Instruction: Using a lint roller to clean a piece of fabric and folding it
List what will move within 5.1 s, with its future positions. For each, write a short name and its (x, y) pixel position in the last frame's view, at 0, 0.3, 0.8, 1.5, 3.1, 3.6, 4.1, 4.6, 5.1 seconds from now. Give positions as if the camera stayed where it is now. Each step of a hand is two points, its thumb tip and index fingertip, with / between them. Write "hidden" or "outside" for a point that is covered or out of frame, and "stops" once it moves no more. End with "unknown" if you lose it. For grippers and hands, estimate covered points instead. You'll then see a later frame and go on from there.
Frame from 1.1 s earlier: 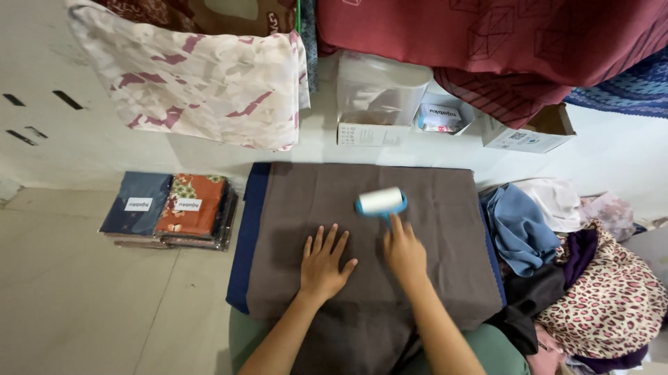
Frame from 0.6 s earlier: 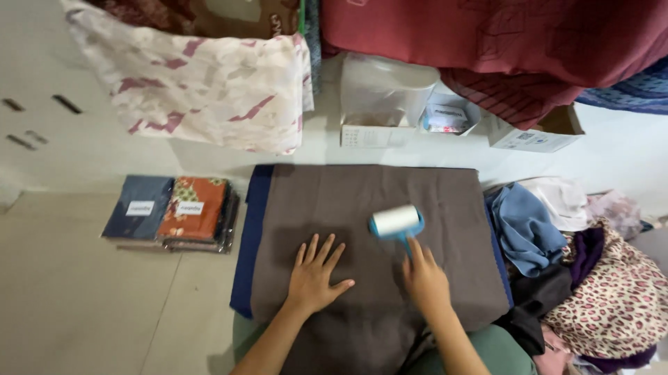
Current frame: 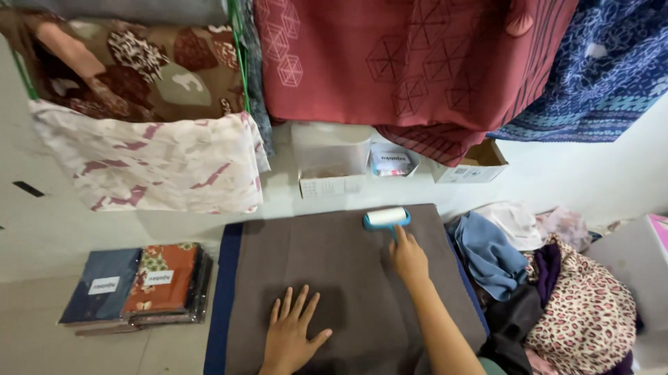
blue lint roller with white roll: (389, 221) (394, 235) (444, 294) (449, 284) (489, 169) stops
gray-brown fabric: (350, 307) (350, 307) (350, 307) (350, 307) (338, 318) (337, 322) (360, 316) (364, 328) (365, 324)
left hand: (330, 331)/(317, 294) (329, 329)/(312, 292) (273, 310)/(260, 284) (272, 310)/(259, 284) unknown
right hand: (393, 247)/(395, 229) (399, 259)/(400, 240) (453, 327)/(457, 303) (461, 315)/(464, 293) (474, 355)/(477, 346) (471, 349)/(477, 356) (480, 354)/(484, 347) (498, 336)/(498, 336) (511, 280)/(523, 271)

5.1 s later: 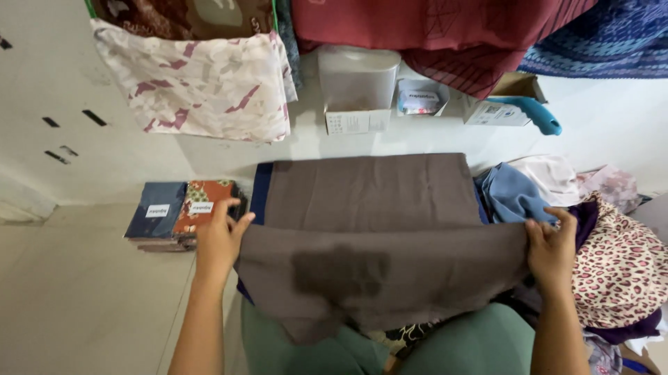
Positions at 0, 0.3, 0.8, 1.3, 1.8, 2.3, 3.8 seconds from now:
gray-brown fabric: (378, 246) (376, 230) (365, 230) (364, 228) (360, 233) (357, 233) (354, 229)
left hand: (252, 216)/(238, 203) (256, 160)/(241, 151) (266, 159)/(253, 160) (270, 176)/(260, 178) (270, 209)/(261, 216) (268, 206)/(263, 211) (273, 197)/(270, 202)
right hand: (531, 221)/(546, 212) (514, 156)/(525, 147) (463, 157)/(469, 153) (463, 176)/(475, 165) (463, 192)/(477, 191) (460, 190)/(468, 186) (452, 194)/(453, 191)

